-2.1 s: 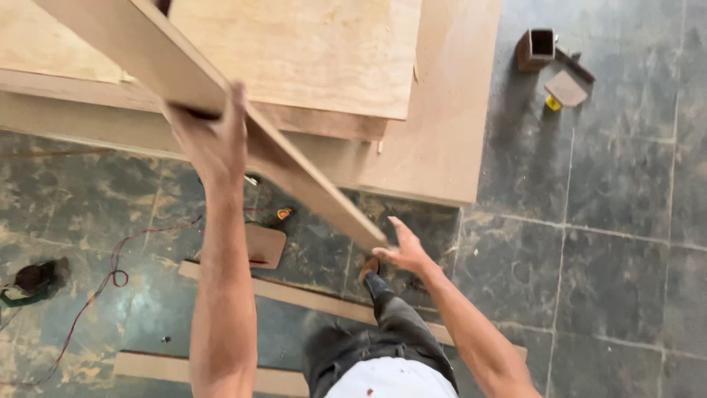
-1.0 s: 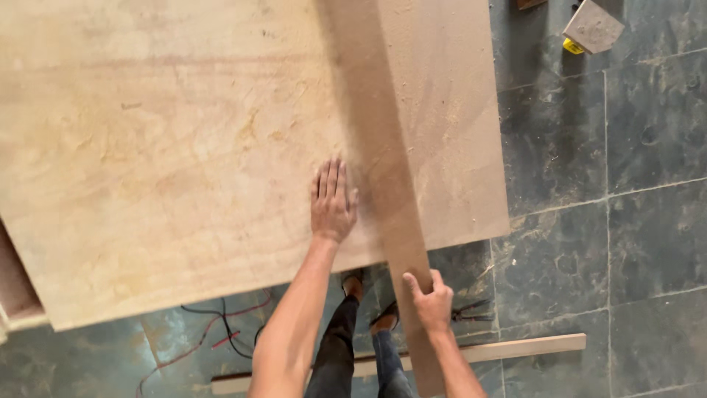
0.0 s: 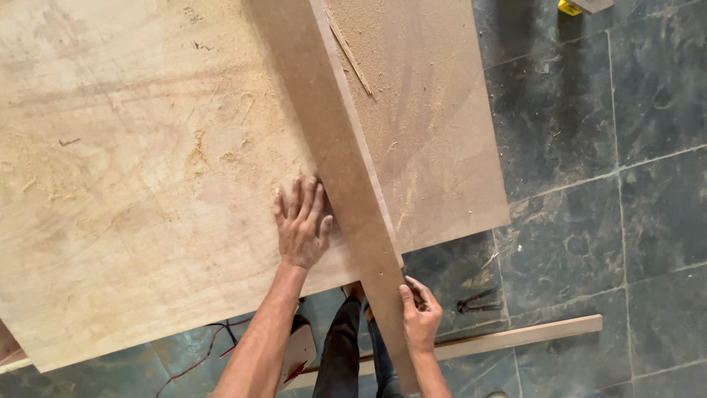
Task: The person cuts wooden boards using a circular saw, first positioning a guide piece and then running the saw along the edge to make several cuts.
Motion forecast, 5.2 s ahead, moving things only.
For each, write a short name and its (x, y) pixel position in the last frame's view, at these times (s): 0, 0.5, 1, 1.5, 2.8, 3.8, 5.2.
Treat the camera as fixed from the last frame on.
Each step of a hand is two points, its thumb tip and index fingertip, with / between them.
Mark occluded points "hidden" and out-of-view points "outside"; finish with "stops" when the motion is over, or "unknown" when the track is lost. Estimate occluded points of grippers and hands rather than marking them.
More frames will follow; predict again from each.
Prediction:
long brown MDF guide strip: (329, 127) (384, 135) (344, 145) (320, 139) (332, 183) (333, 183) (319, 134)
left hand: (331, 214)/(320, 185) (331, 216)/(322, 183) (315, 202)/(297, 172) (325, 204)/(305, 174) (328, 211)/(308, 184) (332, 210)/(308, 183) (327, 163)/(302, 131)
right hand: (404, 287)/(407, 277) (439, 281)/(444, 271) (411, 293)/(419, 288) (386, 280)/(393, 276) (394, 286)/(396, 271) (395, 282)/(396, 269) (350, 192)/(374, 162)

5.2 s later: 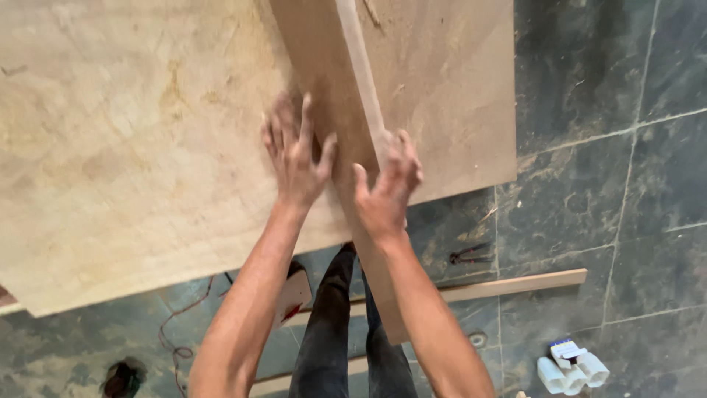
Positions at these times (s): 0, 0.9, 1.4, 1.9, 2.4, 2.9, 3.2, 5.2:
long brown MDF guide strip: (329, 94) (335, 43) (335, 41) (342, 125) (374, 212) (376, 207) (377, 207) (395, 205)
right hand: (360, 167)/(392, 136) (355, 139)/(374, 108) (356, 141)/(374, 110) (357, 126)/(389, 97) (440, 240)/(451, 219) (400, 243)/(403, 229) (403, 242)/(406, 228) (425, 221)/(433, 213)

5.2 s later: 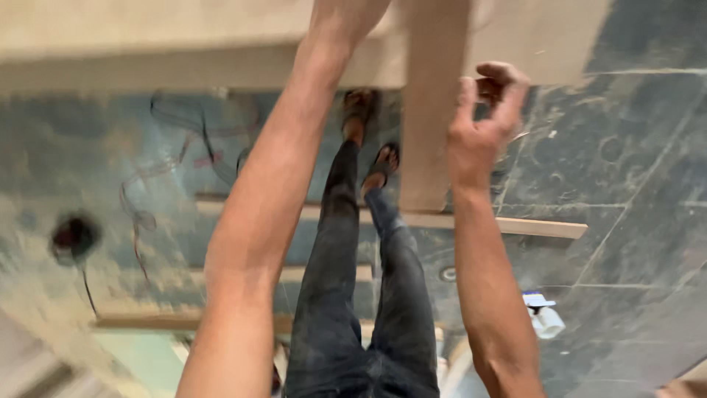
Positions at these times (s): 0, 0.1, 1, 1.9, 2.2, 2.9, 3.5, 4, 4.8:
green circular saw with wooden base: (325, 164) (325, 164) (242, 190) outside outside hidden hidden hidden hidden
right hand: (460, 85)/(474, 76) (416, 134)/(418, 129) (247, 258)/(253, 245) outside outside unknown

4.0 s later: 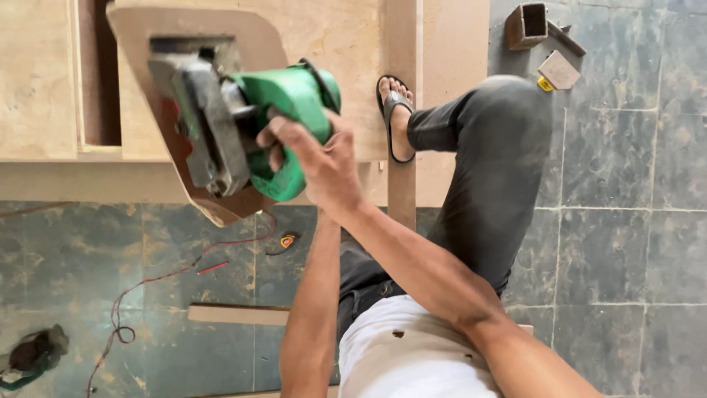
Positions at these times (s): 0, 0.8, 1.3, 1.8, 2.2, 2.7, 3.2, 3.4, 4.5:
long brown MDF guide strip: (401, 50) (401, 50) (401, 50) (430, 71) (421, 76) (424, 73) (425, 77) (426, 78) (417, 68)
green circular saw with wooden base: (234, 119) (600, 39) (573, 120) (526, 154) (517, 152) (516, 143) (516, 131) (518, 120) (514, 64)
left hand: (345, 144)/(317, 130) (521, 179)/(518, 157) (449, 124)/(431, 134) (428, 73)/(435, 51) (421, 78)/(434, 52) (422, 81)/(434, 55) (422, 86)/(433, 59) (420, 86)/(431, 60) (426, 80)/(434, 25)
right hand: (278, 121)/(273, 112) (706, 46)/(673, 55) (564, 153)/(561, 147) (517, 188)/(515, 187) (503, 183)/(505, 188) (501, 175)/(502, 178) (500, 163)/(500, 168) (499, 153)/(501, 157) (496, 100)/(497, 104)

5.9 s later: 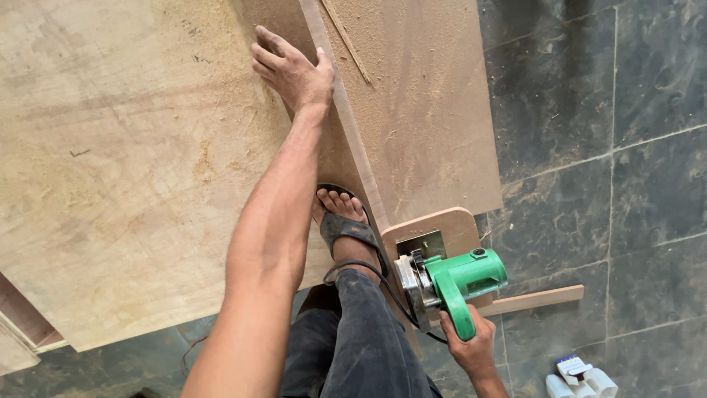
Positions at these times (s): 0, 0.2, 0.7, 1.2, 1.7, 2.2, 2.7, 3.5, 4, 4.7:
long brown MDF guide strip: (329, 138) (331, 143) (326, 131) (323, 125) (322, 127) (338, 128) (342, 135) (340, 139) (344, 142) (331, 111)
green circular saw with wooden base: (444, 279) (444, 277) (444, 271) (443, 272) (444, 272) (447, 256) (450, 261) (434, 230) (415, 164) (396, 90)
left hand: (317, 51)/(255, 29) (317, 51)/(254, 30) (308, 2)/outside outside (307, 3)/outside (347, 128)/(326, 66) (353, 156)/(326, 75) (353, 173)/(324, 86) (352, 176)/(327, 88) (347, 164)/(326, 82)
right hand: (441, 313)/(448, 312) (441, 312)/(447, 311) (440, 306)/(447, 307) (441, 307)/(448, 307) (441, 305)/(448, 305) (445, 286)/(452, 285) (448, 294)/(456, 294) (430, 255)/(436, 253) (409, 187)/(418, 191) (388, 109)/(395, 116)

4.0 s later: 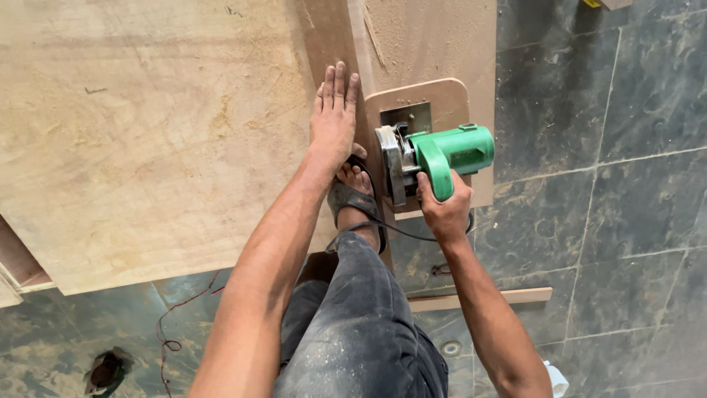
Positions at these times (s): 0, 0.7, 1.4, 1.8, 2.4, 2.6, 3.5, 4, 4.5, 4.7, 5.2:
long brown MDF guide strip: (359, 127) (350, 96) (332, 66) (331, 57) (331, 36) (333, 35) (333, 47) (327, 38) (325, 7) (327, 0) outside
green circular saw with wooden base: (428, 153) (420, 80) (409, 42) (407, 2) outside outside outside outside outside outside outside
left hand: (363, 161)/(350, 73) (359, 149)/(350, 67) outside outside outside outside outside outside outside outside outside
right hand: (419, 174)/(426, 179) (411, 97)/(415, 105) (400, 68)/(408, 77) (397, 25)/(404, 35) outside outside outside outside/(409, 8) outside outside outside

